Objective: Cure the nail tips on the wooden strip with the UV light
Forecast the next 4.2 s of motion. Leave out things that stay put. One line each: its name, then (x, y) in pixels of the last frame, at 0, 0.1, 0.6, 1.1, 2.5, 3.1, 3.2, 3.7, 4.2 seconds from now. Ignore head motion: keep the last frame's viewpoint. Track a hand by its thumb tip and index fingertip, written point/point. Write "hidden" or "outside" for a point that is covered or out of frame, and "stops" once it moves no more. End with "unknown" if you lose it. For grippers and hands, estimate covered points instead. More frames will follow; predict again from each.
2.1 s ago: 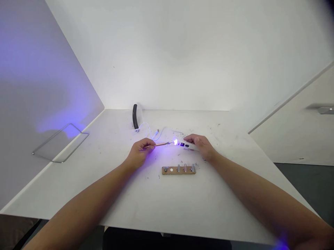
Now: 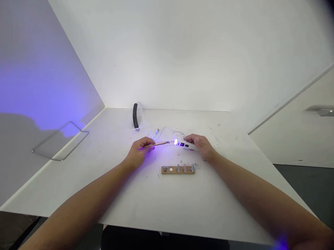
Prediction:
white UV light pen: (187, 146) (187, 146) (187, 146) (187, 145) (184, 143) (183, 140) stops
right hand: (195, 137)/(184, 140) (195, 137)/(184, 140) (194, 137)/(184, 140) (194, 137)/(185, 140) (187, 141)/(183, 139) (185, 138)/(187, 136) (186, 138)/(187, 135) (192, 136)/(195, 125) (171, 143)/(170, 129)

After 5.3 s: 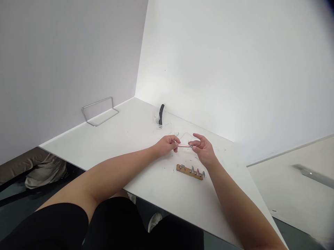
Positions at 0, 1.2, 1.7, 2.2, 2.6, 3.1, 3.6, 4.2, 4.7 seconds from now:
nail tip on metal stand: (193, 146) (193, 159) hidden hidden hidden hidden (182, 168) stops
right hand: (193, 146)/(194, 135) (194, 159)/(191, 142) (186, 169)/(177, 152) (186, 169)/(176, 155) (186, 169)/(177, 155) (187, 170)/(178, 154) (193, 174)/(184, 156) (193, 170)/(184, 155) (192, 169)/(184, 155)

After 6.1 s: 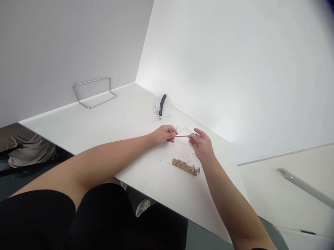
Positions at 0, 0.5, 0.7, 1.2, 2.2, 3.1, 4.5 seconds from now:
rose-gold nail holder wand: (180, 135) (179, 135) (179, 135) (180, 135) (173, 133) (174, 130) (183, 144)
nail tip on metal stand: (191, 136) (192, 135) (193, 134) (194, 135) (198, 140) (198, 142) (193, 146)
left hand: (176, 135)/(176, 135) (176, 134)/(176, 134) (176, 134)/(176, 134) (176, 135)/(177, 133) (172, 138)/(177, 136) (177, 128)/(174, 132) (184, 145)/(178, 147)
right hand: (193, 134)/(195, 130) (192, 134)/(196, 128) (193, 135)/(197, 129) (194, 134)/(198, 128) (199, 140)/(203, 134) (199, 143)/(203, 135) (191, 149)/(199, 137)

